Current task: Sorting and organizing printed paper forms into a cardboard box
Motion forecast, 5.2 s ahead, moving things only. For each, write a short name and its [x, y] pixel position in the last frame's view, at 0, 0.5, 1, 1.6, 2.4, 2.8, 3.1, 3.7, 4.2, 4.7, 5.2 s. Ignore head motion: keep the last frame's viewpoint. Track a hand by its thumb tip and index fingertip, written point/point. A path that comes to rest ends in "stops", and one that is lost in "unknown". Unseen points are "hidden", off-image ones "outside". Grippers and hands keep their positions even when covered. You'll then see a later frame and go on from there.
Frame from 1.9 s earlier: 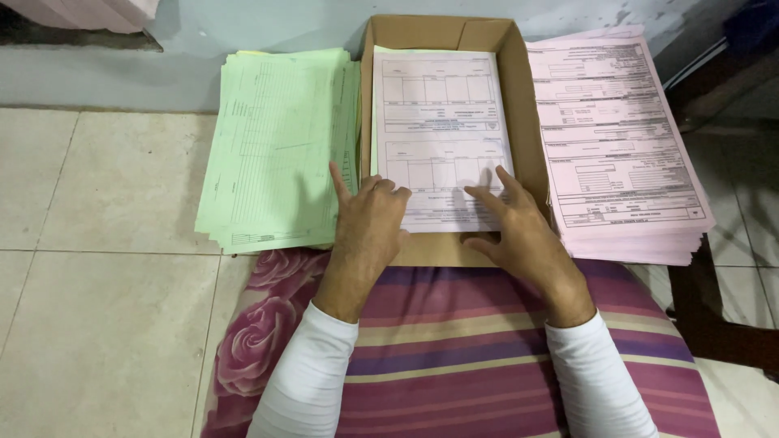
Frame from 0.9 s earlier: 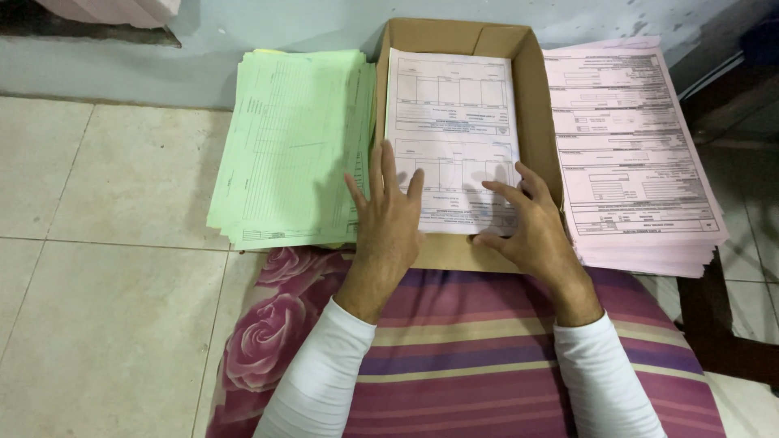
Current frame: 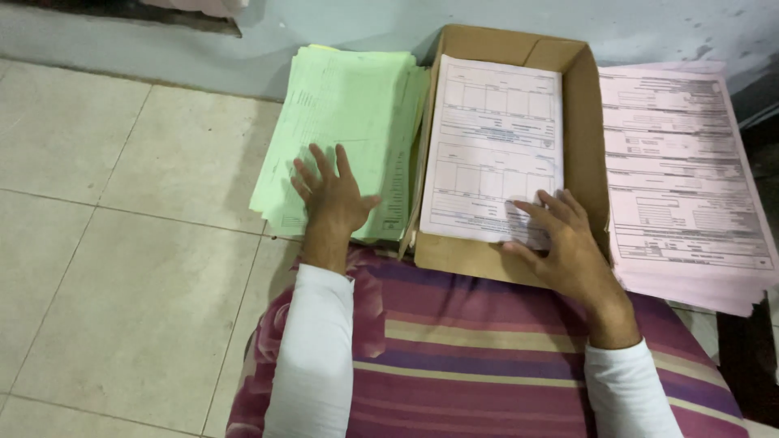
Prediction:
green lined form: [342, 140] [344, 140] [342, 139] [344, 137] [491, 139] [508, 145] [500, 148] stops
left hand: [380, 201]/[336, 150] [387, 212]/[338, 158] [335, 192]/[324, 148] [325, 173]/[332, 170] [536, 233]/[545, 237] [510, 231]/[527, 228] [494, 242]/[505, 228] [466, 240]/[477, 205] [466, 236]/[461, 196] [473, 236]/[481, 192] [462, 237]/[481, 207]
right hand: [503, 248]/[512, 204] [504, 246]/[511, 205] [506, 245]/[511, 210] [507, 244]/[513, 207] [574, 218]/[574, 219] [574, 227]/[575, 215] [549, 238]/[560, 211] [534, 261]/[537, 218] [540, 252]/[540, 213] [542, 252]/[537, 213] [637, 235]/[648, 196]

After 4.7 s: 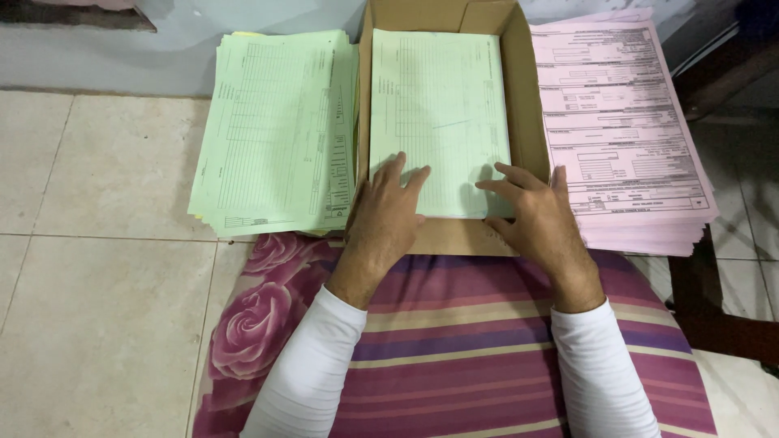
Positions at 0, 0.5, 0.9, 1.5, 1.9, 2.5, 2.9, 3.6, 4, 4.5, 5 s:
pink form with dark section bars: [615, 119] [615, 119] [618, 122] [617, 118] [616, 95] [504, 113] [448, 125] [440, 123] stops
left hand: [421, 215]/[424, 169] [412, 218]/[427, 185] [425, 219]/[428, 183] [425, 220]/[427, 182] [424, 219]/[426, 182] [444, 192]/[462, 178] [398, 213]/[410, 197] [429, 176]/[436, 168] [325, 201]/[288, 157] [337, 205]/[297, 152] [322, 197]/[298, 151]
right hand: [490, 222]/[480, 184] [575, 195]/[583, 154] [567, 214]/[585, 157] [603, 199]/[600, 151] [677, 146]/[676, 148] [500, 196]/[486, 189] [479, 219]/[474, 193] [482, 223]/[478, 180] [474, 224]/[471, 184] stops

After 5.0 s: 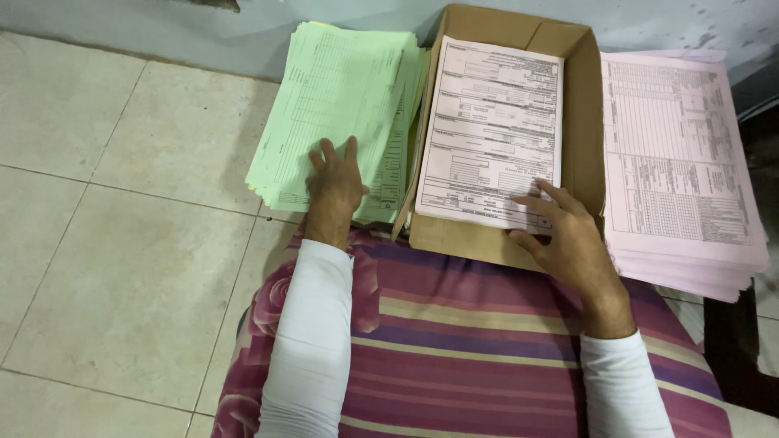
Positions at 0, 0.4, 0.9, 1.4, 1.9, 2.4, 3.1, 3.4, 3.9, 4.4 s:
green lined form: [337, 122] [343, 109] [479, 104] [508, 126] [497, 138] stops
pink form with dense grids: [676, 155] [676, 155] [676, 155] [676, 155] [676, 155] [676, 155] [694, 154] stops
left hand: [366, 187]/[350, 140] [320, 168]/[335, 137] [506, 167]/[521, 162] [497, 211]/[527, 193] [493, 227]/[503, 183] [457, 219]/[473, 185] [469, 221]/[466, 181] stops
right hand: [510, 238]/[512, 199] [511, 237]/[513, 200] [542, 199]/[599, 146] [558, 216]/[554, 203] [530, 241]/[531, 210] [531, 243]/[532, 206] [621, 233]/[649, 186] [615, 240]/[649, 182] [621, 239]/[647, 189] [617, 237]/[643, 191]

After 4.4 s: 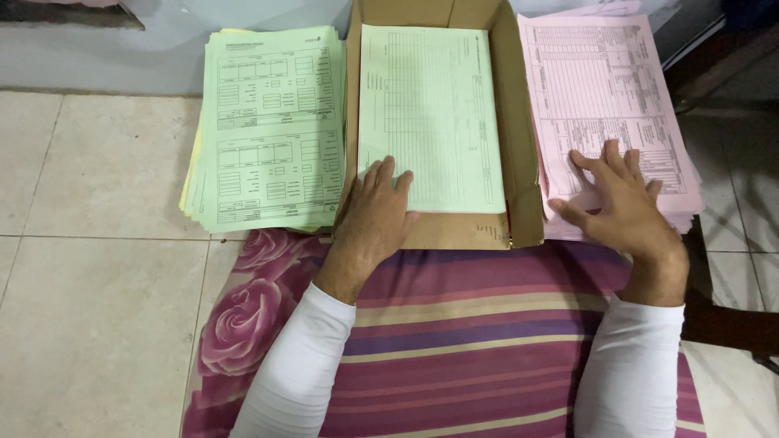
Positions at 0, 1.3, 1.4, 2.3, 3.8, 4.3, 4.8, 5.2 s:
pink form with dense grids: [606, 114] [500, 120] [477, 119] [420, 120] [423, 42] stops
green form with small boxes: [275, 129] [275, 129] [275, 129] [275, 129] [272, 131] [278, 117] [301, 82] [426, 118]
left hand: [416, 213]/[407, 172] [421, 190]/[430, 193] [401, 187]/[412, 191] [380, 217]/[381, 208] [319, 214]/[292, 152] [265, 186]/[276, 141] [279, 110]/[277, 105] [454, 185]/[460, 180]
right hand: [555, 204]/[573, 156] [465, 203]/[463, 192] [471, 203]/[466, 190] [463, 210]/[457, 184] [454, 211]/[458, 175] [456, 211]/[459, 177] [455, 209]/[460, 171] [479, 185]/[561, 119]

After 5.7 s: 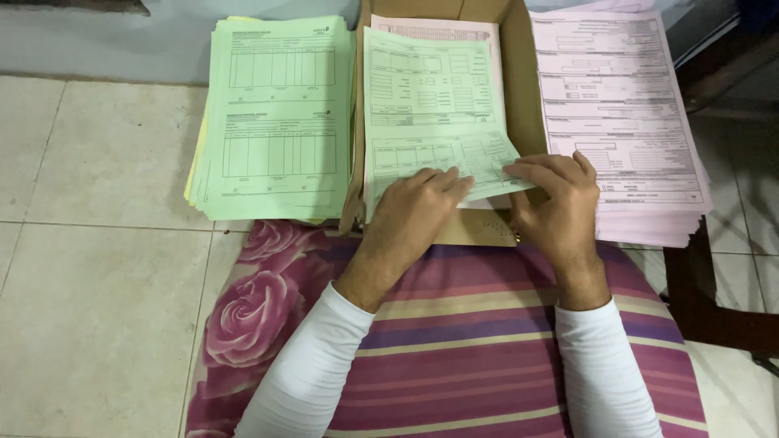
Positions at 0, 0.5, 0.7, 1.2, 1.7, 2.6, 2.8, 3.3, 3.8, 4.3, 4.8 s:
pink form with dark section bars: [613, 112] [613, 112] [613, 112] [613, 112] [613, 112] [613, 112] [613, 112] [623, 114] [620, 112] [621, 100] [554, 113]
left hand: [449, 196]/[467, 185] [429, 227]/[431, 176] [432, 227]/[429, 176] [425, 212]/[417, 160] [426, 210]/[418, 158] [431, 210]/[413, 156] [432, 210]/[415, 157] [431, 210]/[416, 157] [430, 211]/[415, 156] [429, 212]/[415, 157] [463, 194]/[464, 113]
right hand: [512, 183]/[508, 174] [508, 204]/[495, 182] [493, 220]/[486, 191] [479, 216]/[483, 188] [483, 211]/[482, 184] [560, 178]/[569, 141] [561, 194]/[583, 144] [556, 206]/[584, 146] [580, 185]/[588, 149] [622, 155]/[630, 159] [501, 182]/[495, 177]

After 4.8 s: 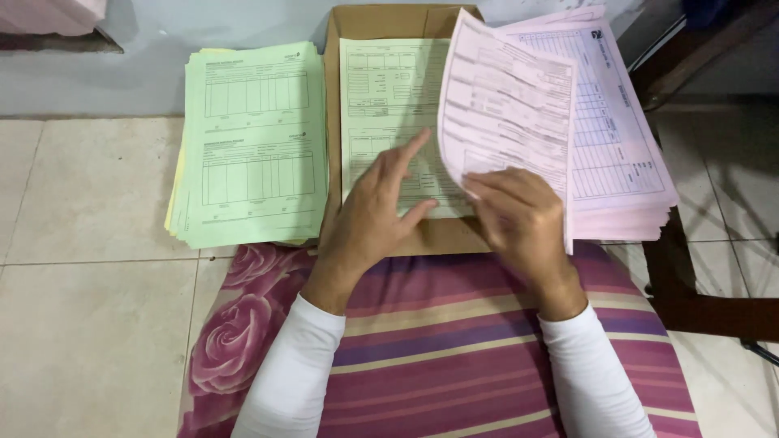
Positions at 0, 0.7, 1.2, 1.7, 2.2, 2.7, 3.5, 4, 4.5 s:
pink form with dark section bars: [509, 122] [409, 126] stops
green form with two tables: [257, 144] [257, 144] [257, 144] [257, 144] [257, 144] [257, 144] [249, 142] [254, 140] [319, 97]
left hand: [432, 203]/[425, 126] [365, 210]/[366, 202] [393, 229]/[379, 191] [384, 223]/[372, 196] [367, 221]/[365, 194] [377, 217]/[369, 185] [315, 218]/[269, 171] [255, 202]/[258, 167] [358, 143]/[370, 140]
right hand: [467, 190]/[461, 185] [459, 201]/[450, 198] [456, 207]/[439, 199] [452, 211]/[437, 188] [445, 218]/[442, 179] [446, 219]/[440, 187] stops

